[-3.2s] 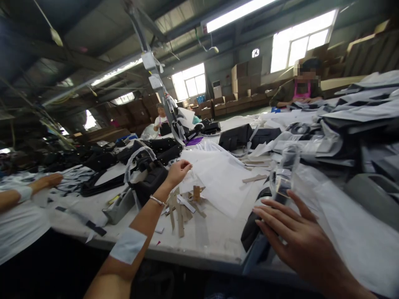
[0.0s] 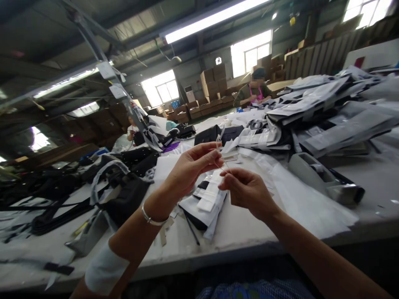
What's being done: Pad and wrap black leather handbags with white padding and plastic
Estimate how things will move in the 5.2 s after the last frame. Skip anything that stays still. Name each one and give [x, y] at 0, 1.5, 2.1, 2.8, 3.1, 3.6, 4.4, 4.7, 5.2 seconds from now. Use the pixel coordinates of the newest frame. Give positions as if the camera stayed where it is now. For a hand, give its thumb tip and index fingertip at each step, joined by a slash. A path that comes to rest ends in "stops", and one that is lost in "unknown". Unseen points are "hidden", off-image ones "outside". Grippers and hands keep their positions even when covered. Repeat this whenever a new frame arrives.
brown hang tag with white string: [226, 183] [213, 192] hidden hidden hidden hidden hidden hidden hidden
black handbag wrapped in white padding: [204, 203] [209, 203] [234, 213] [239, 221] [239, 224] [233, 224] [230, 228] [230, 230] [233, 235]
left hand: [219, 155]/[220, 147] [184, 185]/[187, 184] [241, 185]/[243, 172] [242, 196]/[250, 190] [237, 192]/[241, 187] [220, 190]/[220, 180] [233, 202]/[229, 180] [235, 204]/[230, 179] [238, 208]/[244, 194]
right hand: [226, 175]/[221, 174] [211, 184]/[212, 188] [244, 181]/[239, 181] [250, 194]/[246, 196] [250, 198]/[244, 201] [260, 211]/[253, 204] [246, 201]/[246, 188] [240, 201]/[236, 176] [242, 208]/[238, 173]

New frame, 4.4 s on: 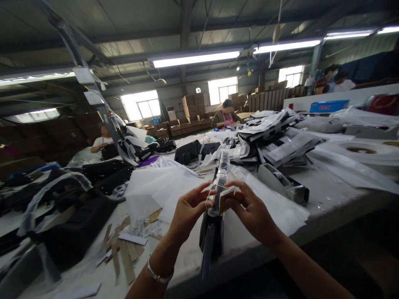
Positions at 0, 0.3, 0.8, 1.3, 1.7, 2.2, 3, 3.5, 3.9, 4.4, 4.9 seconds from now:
brown hang tag with white string: hidden hidden hidden hidden hidden [217, 232] [201, 222] hidden hidden hidden hidden
black handbag wrapped in white padding: [213, 228] [214, 230] [214, 232] [216, 233] [215, 219] [213, 228] [211, 229] [204, 216] [211, 186] [259, 102] [262, 122]
left hand: [215, 202]/[210, 183] [217, 202]/[211, 181] [219, 207]/[224, 192] [225, 225]/[239, 213] [229, 237]/[238, 230] [206, 241]/[198, 228] [204, 234]/[186, 213] [207, 226]/[197, 227] unknown
right hand: [226, 199]/[226, 188] [221, 201]/[216, 177] [224, 205]/[219, 174] [223, 191]/[217, 186] [223, 187]/[223, 195] [219, 186]/[216, 183] [227, 196]/[215, 196] [227, 251]/[223, 218] [232, 189]/[226, 182] [258, 112]/[252, 104] [259, 122]/[254, 117]

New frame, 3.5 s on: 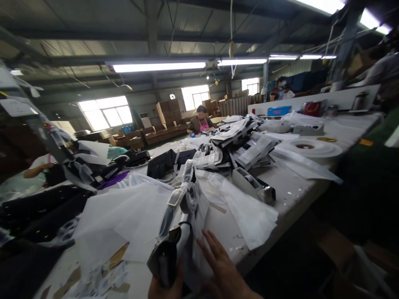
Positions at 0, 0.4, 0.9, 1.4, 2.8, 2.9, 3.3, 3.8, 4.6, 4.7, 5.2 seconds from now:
black handbag wrapped in white padding: [181, 241] [185, 204] [226, 109] [231, 128] [232, 124] stops
black leather handbag with gold clasp: [161, 164] [161, 164] [161, 164] [161, 164] [160, 153] [159, 153] [169, 153] [191, 215] [188, 261] [189, 263] [181, 272]
right hand: [207, 281]/[199, 242] [206, 207]/[198, 201] [225, 120]/[219, 112] [227, 129]/[222, 124] unknown

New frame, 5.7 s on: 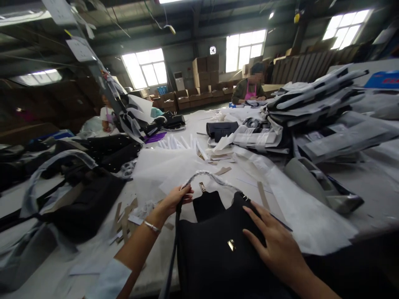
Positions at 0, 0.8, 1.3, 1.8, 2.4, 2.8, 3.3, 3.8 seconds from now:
black leather handbag with gold clasp: [224, 249] [247, 293] outside outside outside outside outside outside
left hand: [195, 184]/[191, 190] [254, 216]/[241, 187] [245, 223]/[250, 224] [273, 238]/[260, 211] [304, 260]/[276, 204] [282, 253]/[258, 205] [291, 259]/[258, 205] [283, 247]/[263, 210]
right hand: [246, 228]/[244, 207] [281, 176]/[240, 184] [270, 188]/[255, 186] [267, 175]/[257, 171] [271, 161]/[263, 157] [279, 205]/[256, 207] [281, 182]/[260, 191] [294, 280]/[258, 220]

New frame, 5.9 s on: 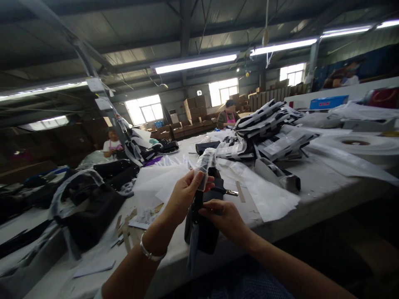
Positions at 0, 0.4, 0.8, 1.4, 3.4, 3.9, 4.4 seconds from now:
black leather handbag with gold clasp: [206, 218] [209, 216] [208, 217] [208, 215] [222, 187] stops
coiled strap wrapped in plastic: hidden hidden hidden hidden [129, 187] [144, 174] [170, 151]
left hand: [203, 171]/[208, 175] [205, 202]/[207, 202] [204, 209]/[205, 213] [197, 196]/[201, 204] [135, 186]/[132, 186] unknown
right hand: [200, 210]/[197, 208] [205, 210]/[202, 212] [215, 151]/[203, 162] [207, 145]/[203, 150] unknown

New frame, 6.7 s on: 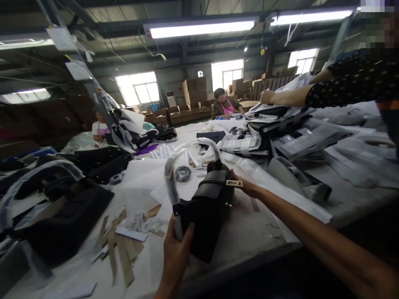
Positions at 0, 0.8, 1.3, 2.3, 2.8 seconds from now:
black leather handbag with gold clasp: [207, 212] [209, 229] [216, 227] [217, 221] [217, 221]
left hand: [189, 219]/[180, 211] [217, 257]/[216, 218] [203, 258]/[222, 242] [226, 249]/[221, 233] unknown
right hand: [232, 169]/[219, 176] [240, 243]/[220, 210] [242, 243]/[223, 231] [185, 169]/[181, 167] [180, 180]/[177, 180]

